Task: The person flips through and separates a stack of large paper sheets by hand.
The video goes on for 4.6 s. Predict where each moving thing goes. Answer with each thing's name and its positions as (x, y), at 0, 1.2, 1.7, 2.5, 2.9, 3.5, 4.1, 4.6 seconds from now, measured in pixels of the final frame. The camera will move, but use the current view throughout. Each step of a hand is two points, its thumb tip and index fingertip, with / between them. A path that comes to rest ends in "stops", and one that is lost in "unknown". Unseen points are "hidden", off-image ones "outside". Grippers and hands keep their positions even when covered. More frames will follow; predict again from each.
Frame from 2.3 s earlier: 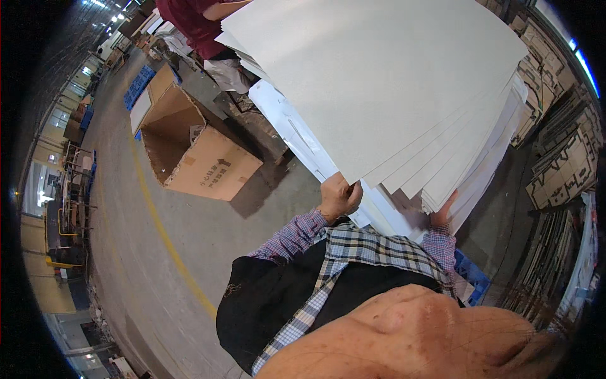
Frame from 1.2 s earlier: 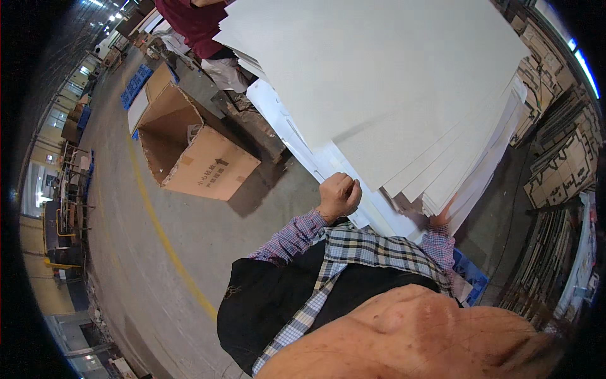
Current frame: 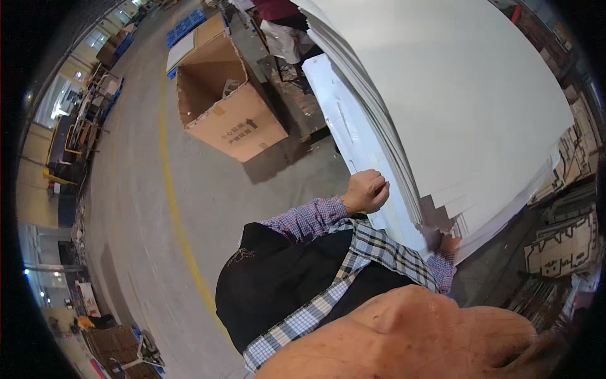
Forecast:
fanned stack of large white paper sheets: (454, 95) (454, 95) (454, 95) (454, 95) (454, 95) (454, 95) (447, 104) (443, 103)
left hand: (387, 185)/(380, 188) (386, 184)/(379, 188) (386, 184)/(374, 189) (382, 187)/(372, 188) (375, 178)/(354, 173) (433, 202)/(457, 204) (433, 205)/(457, 203) (437, 169)/(455, 168)
right hand: (455, 219)/(455, 214) (456, 207)/(457, 200) (460, 205)/(455, 209) (459, 202)/(453, 210) (459, 199)/(454, 209) stops

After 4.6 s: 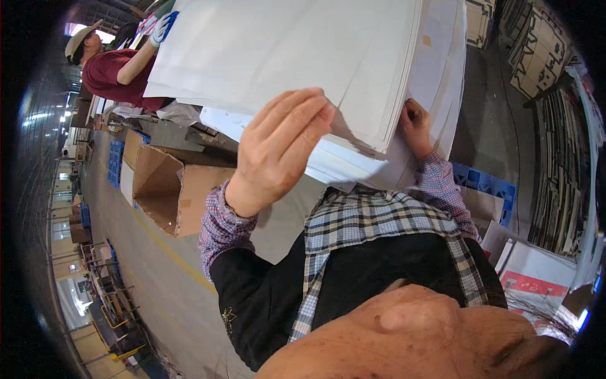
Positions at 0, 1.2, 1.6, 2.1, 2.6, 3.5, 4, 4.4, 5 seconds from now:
fanned stack of large white paper sheets: (292, 55) (293, 40) (289, 45) (291, 51) (289, 63) (289, 59) stops
left hand: (321, 122)/(330, 108) (359, 143)/(392, 122) (354, 153)/(374, 133) (357, 148)/(363, 132) (337, 150)/(346, 121) (335, 147)/(349, 117) (342, 136)/(354, 114) (309, 142)/(311, 119) (332, 147)/(349, 119)
right hand: (399, 104)/(405, 118) (399, 104)/(403, 115) (399, 104)/(403, 113) (437, 95)/(435, 112) (370, 145)/(373, 129) (364, 144)/(370, 123) (353, 145)/(355, 128) (366, 142)/(361, 121) (359, 147)/(363, 128)

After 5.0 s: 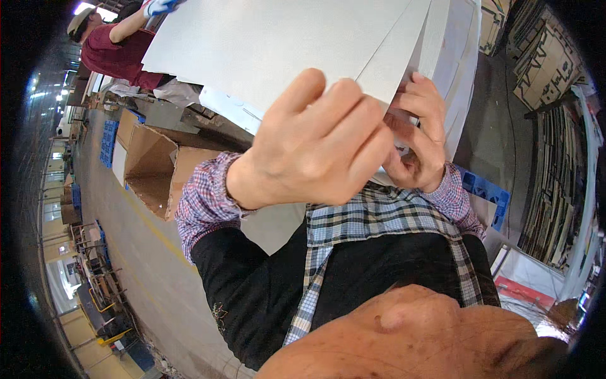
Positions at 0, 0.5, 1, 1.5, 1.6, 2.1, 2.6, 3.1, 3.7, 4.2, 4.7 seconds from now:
left hand: (346, 137)/(369, 110) (349, 133)/(355, 116) (344, 137)/(361, 112) (358, 136)/(364, 119) (343, 135)/(350, 118) (348, 136)/(368, 115) (356, 133)/(360, 119) (372, 129)/(376, 118) (337, 136)/(358, 108) (362, 133)/(373, 114) (342, 134)/(356, 117)
right hand: (371, 141)/(378, 121) (368, 138)/(376, 116) (371, 139)/(378, 111) (364, 139)/(372, 114) (366, 138)/(371, 113) (371, 138)/(378, 111) (368, 141)/(374, 119) (365, 141)/(375, 111) (377, 137)/(378, 108) (369, 141)/(378, 114) (378, 136)/(380, 108)

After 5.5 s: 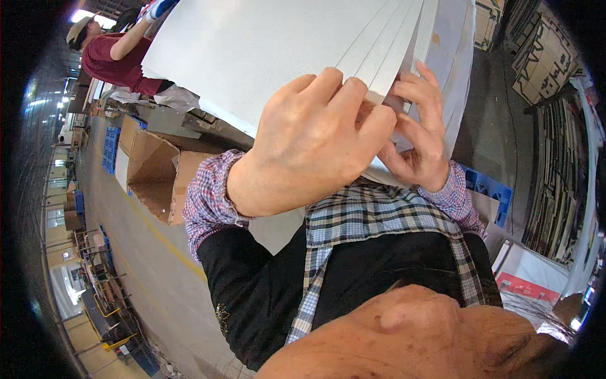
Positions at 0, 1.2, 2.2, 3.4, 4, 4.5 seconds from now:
left hand: (353, 128)/(357, 120) (341, 127)/(360, 101) (342, 137)/(358, 111) (357, 130)/(361, 115) (342, 130)/(359, 103) (350, 131)/(357, 117)
right hand: (367, 138)/(374, 116) (374, 136)/(385, 102) (372, 137)/(379, 105) (369, 138)/(376, 108) (377, 135)/(386, 98) (368, 137)/(375, 110)

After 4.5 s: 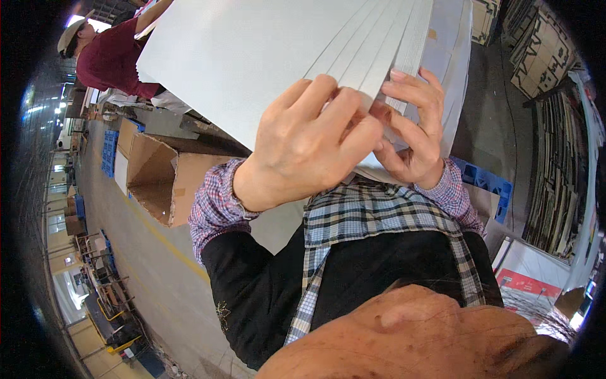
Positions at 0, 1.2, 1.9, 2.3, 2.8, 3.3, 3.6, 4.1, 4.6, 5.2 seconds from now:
left hand: (347, 134)/(354, 120) (362, 131)/(372, 113) (344, 129)/(352, 119) (343, 144)/(356, 117) (346, 138)/(361, 116) (353, 140)/(369, 116) (347, 125)/(366, 104) (337, 138)/(349, 120) (349, 136)/(366, 111) (347, 135)/(355, 119)
right hand: (366, 138)/(372, 111) (362, 142)/(369, 114) (367, 141)/(374, 115) (373, 141)/(379, 106) (373, 144)/(394, 103) (379, 126)/(397, 106) (379, 128)/(394, 103) (368, 135)/(370, 113) (375, 139)/(384, 107) (365, 143)/(375, 113)

